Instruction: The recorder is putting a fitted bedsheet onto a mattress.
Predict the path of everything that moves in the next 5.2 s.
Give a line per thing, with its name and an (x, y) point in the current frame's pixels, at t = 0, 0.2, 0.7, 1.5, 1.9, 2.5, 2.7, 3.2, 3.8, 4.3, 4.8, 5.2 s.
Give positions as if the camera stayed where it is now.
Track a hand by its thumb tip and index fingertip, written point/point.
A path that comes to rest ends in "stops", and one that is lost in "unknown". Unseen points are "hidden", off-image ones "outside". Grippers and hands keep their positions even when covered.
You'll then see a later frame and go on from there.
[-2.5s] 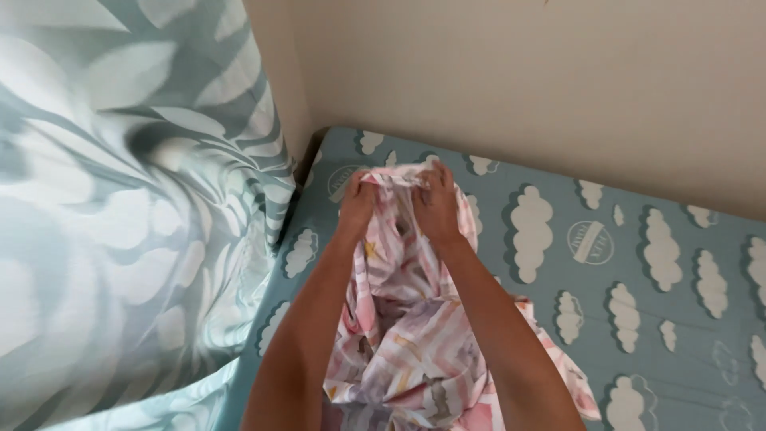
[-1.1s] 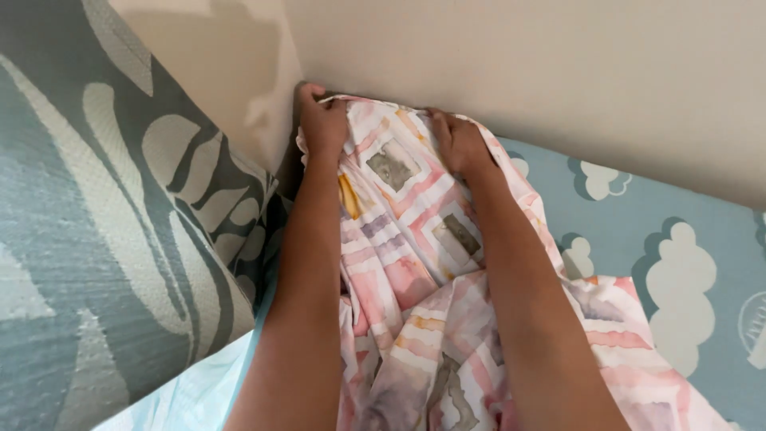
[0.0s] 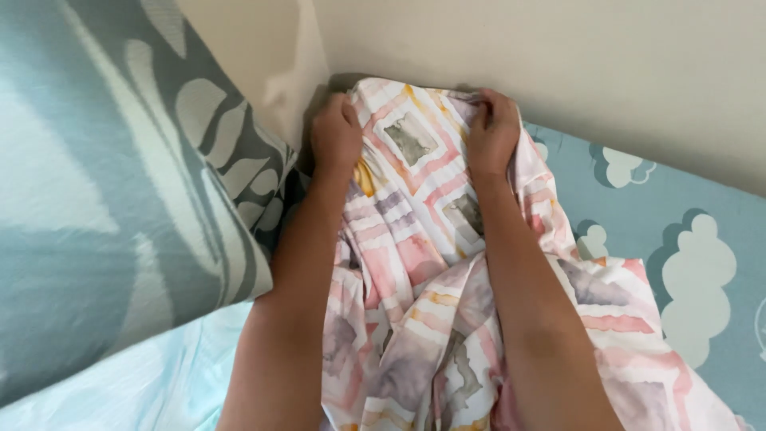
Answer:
pink diamond-patterned fitted sheet: (431, 275) (439, 283) (440, 293) (464, 286) (465, 272) (442, 247) (448, 251) (456, 251) (438, 254) (436, 264) (458, 280) (500, 282)
left hand: (348, 105)/(345, 97) (386, 149)/(383, 137) (383, 201)/(387, 186) (351, 257)/(346, 243) (321, 277)/(315, 267) (316, 316)/(332, 310) (328, 335)/(319, 326) (319, 361)/(322, 362) (316, 390)/(297, 371) (290, 372)/(284, 341) (394, 424)/(389, 407) (516, 395)/(503, 380)
right hand: (484, 109)/(486, 93) (493, 135)/(512, 111) (435, 226)/(443, 217) (515, 272)/(519, 261) (373, 354)/(383, 319) (340, 390)/(339, 372) (341, 399)/(336, 361) (346, 414)/(346, 382) (367, 402)/(373, 373) (398, 428)/(409, 389) outside/(426, 430) outside

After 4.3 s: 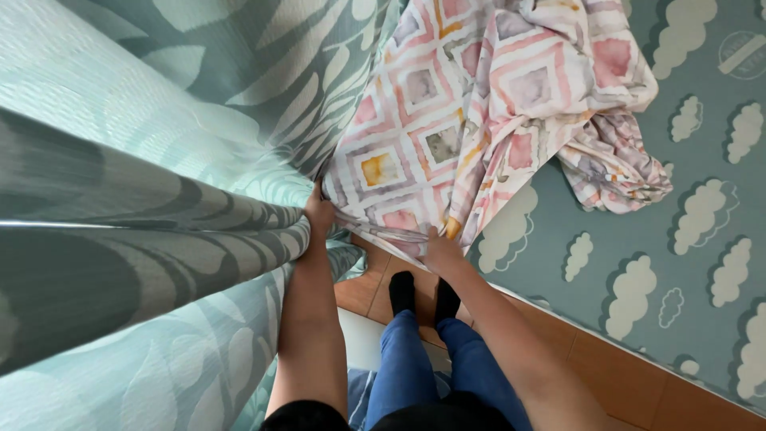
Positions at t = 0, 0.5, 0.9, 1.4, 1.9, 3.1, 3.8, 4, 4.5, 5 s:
pink diamond-patterned fitted sheet: (485, 108) (507, 120) (552, 133) (512, 152) (505, 152) (537, 158) (506, 147) (517, 146) (526, 158) (519, 179)
left hand: (325, 202)/(321, 175) (419, 246)/(416, 232) (540, 246)/(530, 233) (547, 291)/(550, 281) (578, 233)/(560, 223) (606, 233)/(585, 205) (553, 234)/(539, 227) (618, 257)/(609, 238) (610, 254)/(615, 233) (655, 331)/(667, 320)
right hand: (421, 256)/(435, 228) (445, 273)/(446, 262) (484, 295)/(483, 282) (562, 208)/(555, 203) (556, 272)/(550, 270) (609, 296)/(616, 285) (580, 207)/(576, 209) (627, 205)/(621, 204) (760, 183)/(747, 174) (658, 299)/(638, 294)

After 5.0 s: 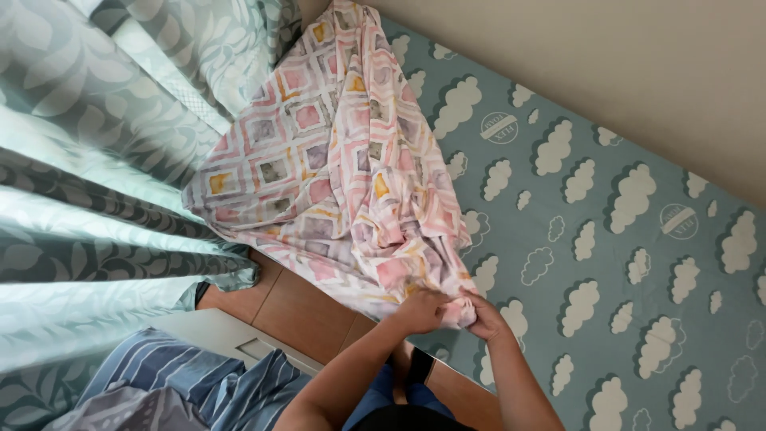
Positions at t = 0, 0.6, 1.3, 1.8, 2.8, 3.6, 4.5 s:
pink diamond-patterned fitted sheet: (335, 174) (330, 188) (320, 196) (316, 193) (357, 196) (379, 227) (394, 224)
left hand: (439, 312)/(453, 302) (456, 307)/(457, 301) (433, 322)/(435, 308) (427, 266)/(425, 263) (499, 316)/(476, 285) (509, 377)/(498, 346) (497, 371)/(498, 372)
right hand: (462, 289)/(452, 287) (478, 299)/(472, 294) (499, 300)/(493, 291) (460, 354)/(453, 353) (556, 273)/(546, 269) (541, 347)/(530, 339) (586, 346)/(583, 342)

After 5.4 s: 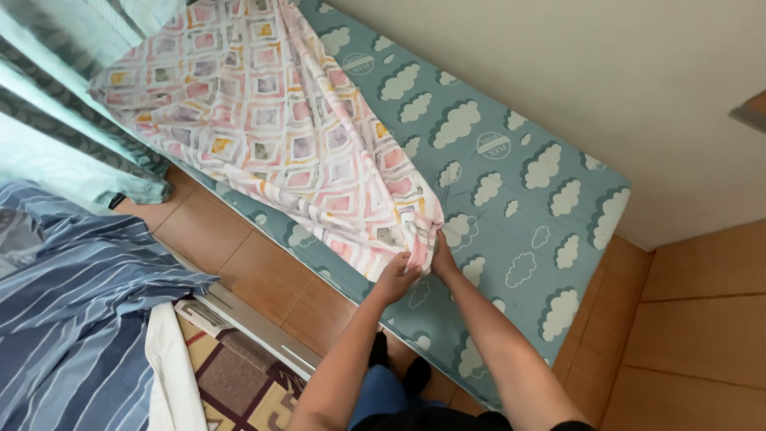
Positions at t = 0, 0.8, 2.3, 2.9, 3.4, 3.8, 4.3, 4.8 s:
pink diamond-patterned fitted sheet: (281, 132) (292, 154) (283, 178) (283, 200) (263, 223) (284, 234) (312, 237) (331, 220)
left hand: (420, 268)/(422, 265) (451, 282)/(448, 267) (417, 268)/(398, 257) (430, 278)/(428, 274) (407, 312)/(401, 314) (375, 358)/(365, 359) (480, 291)/(461, 279) (494, 281)/(495, 272)
right hand: (419, 248)/(432, 226) (478, 259)/(481, 252) (436, 204)/(437, 201) (426, 239)/(412, 251) (439, 243)/(433, 246) (500, 224)/(488, 221) (480, 233)/(473, 239) (469, 246)/(456, 222)

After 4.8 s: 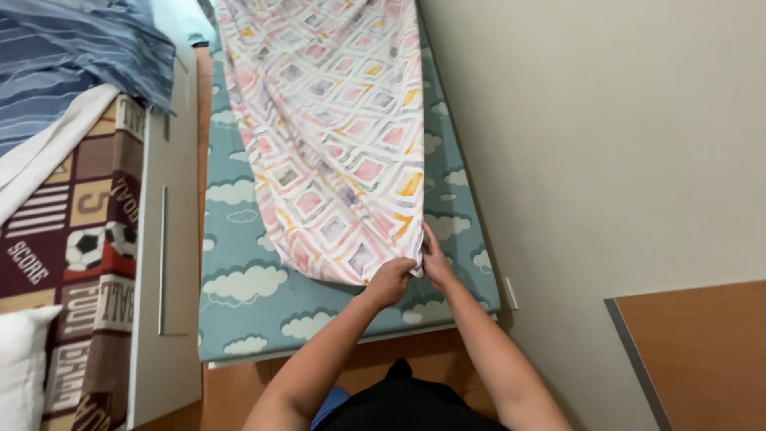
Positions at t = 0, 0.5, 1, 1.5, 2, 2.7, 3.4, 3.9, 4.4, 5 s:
pink diamond-patterned fitted sheet: (335, 126) (340, 133) (392, 124) (375, 117) (364, 117) (349, 114) (372, 118) (366, 131) (339, 132) (327, 155)
left hand: (408, 273)/(413, 267) (406, 284)/(412, 277) (421, 247)/(424, 233) (420, 228)/(422, 226) (413, 259)/(413, 257) (424, 231)/(426, 236) (423, 240)/(422, 248) (449, 242)/(452, 238) (435, 236)/(433, 243) (414, 269)/(424, 265)
right hand: (417, 246)/(424, 224) (434, 234)/(426, 232) (497, 233)/(489, 228) (453, 232)/(447, 230) (435, 231)/(428, 230) (424, 245)/(423, 241) (437, 217)/(438, 220) (502, 266)/(493, 264) (457, 277)/(457, 271) (466, 311)/(467, 315)

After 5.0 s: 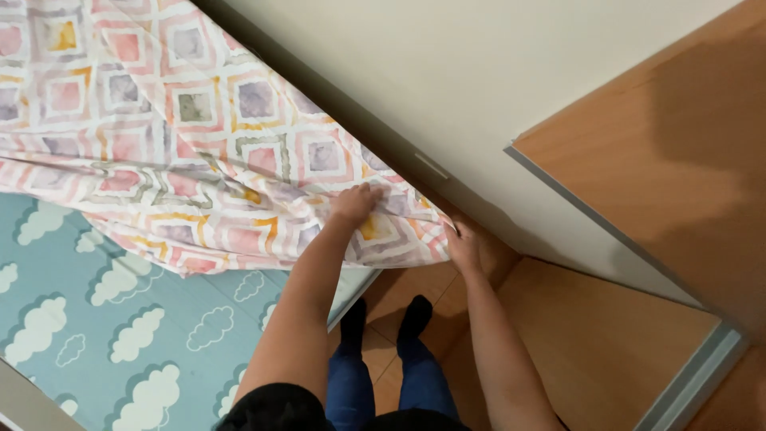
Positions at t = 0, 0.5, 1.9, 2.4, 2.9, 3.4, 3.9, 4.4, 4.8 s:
pink diamond-patterned fitted sheet: (186, 132) (187, 157) (254, 142) (254, 169) (297, 157) (287, 158) (272, 181) (307, 188) (329, 207)
left hand: (372, 204)/(381, 193) (387, 171)/(391, 167) (353, 275)/(356, 276) (311, 308)/(324, 311) (332, 306)/(337, 313) (274, 283)/(274, 288) (218, 327)/(231, 317) (243, 328)/(247, 331) (263, 351)/(268, 350)
right hand: (445, 224)/(447, 224) (429, 236)/(424, 228) (432, 299)/(425, 300) (420, 315)/(419, 311) (400, 318)/(397, 315) (373, 322)/(375, 318) (372, 323)/(376, 318) (378, 334)/(392, 332) (350, 345)/(362, 335)

